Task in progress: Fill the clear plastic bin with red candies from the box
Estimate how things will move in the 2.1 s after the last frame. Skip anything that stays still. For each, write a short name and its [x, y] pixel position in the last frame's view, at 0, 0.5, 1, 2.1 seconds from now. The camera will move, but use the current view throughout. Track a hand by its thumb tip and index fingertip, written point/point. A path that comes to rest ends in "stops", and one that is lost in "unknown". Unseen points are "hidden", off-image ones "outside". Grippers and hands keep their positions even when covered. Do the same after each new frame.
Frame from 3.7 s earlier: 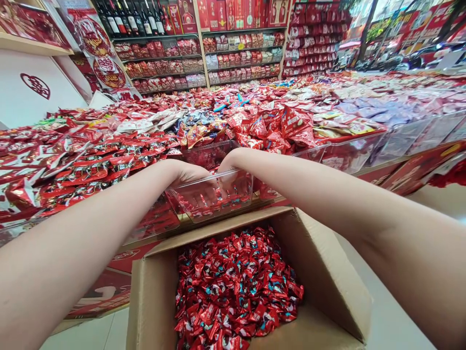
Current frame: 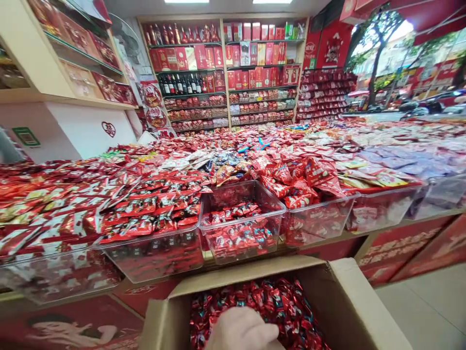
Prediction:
red and blue wrapped candy: hidden hidden outside [245, 334]

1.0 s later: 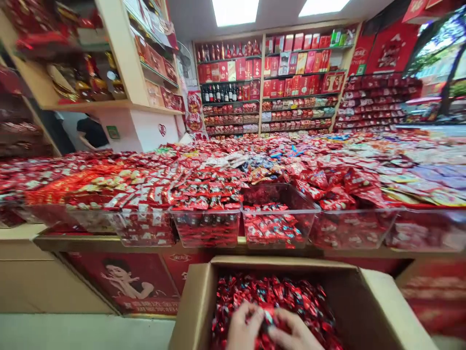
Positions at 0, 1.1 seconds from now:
red and blue wrapped candy: [267, 317] [272, 297]
left hand: [264, 302]/[264, 313] [270, 295]/[267, 303]
right hand: [268, 320]/[266, 320] [283, 289]/[283, 302]

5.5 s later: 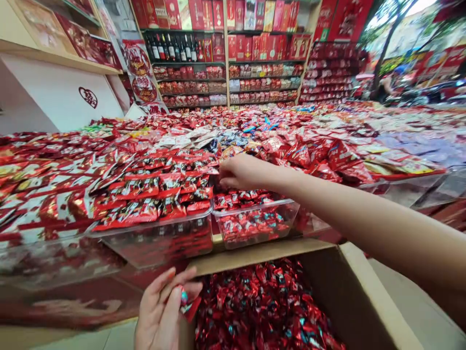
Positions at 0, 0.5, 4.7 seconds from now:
red and blue wrapped candy: [187, 302] [244, 316] hidden
left hand: [181, 292]/[175, 275] [231, 294]/[221, 270] unknown
right hand: [223, 187]/[224, 184] [259, 327]/[260, 334] [296, 348]/[291, 349]

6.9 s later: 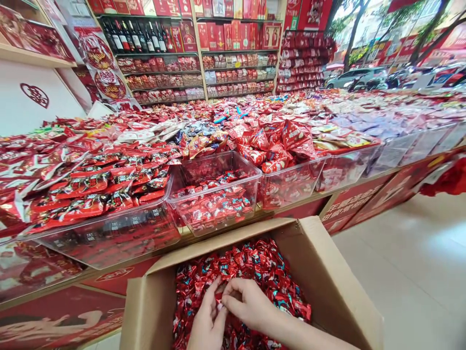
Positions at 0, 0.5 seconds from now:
red wrapped candy: [220, 303] [219, 281]
left hand: [228, 303]/[221, 278] [227, 289]/[212, 262]
right hand: [225, 299]/[223, 302] [224, 279]/[226, 285]

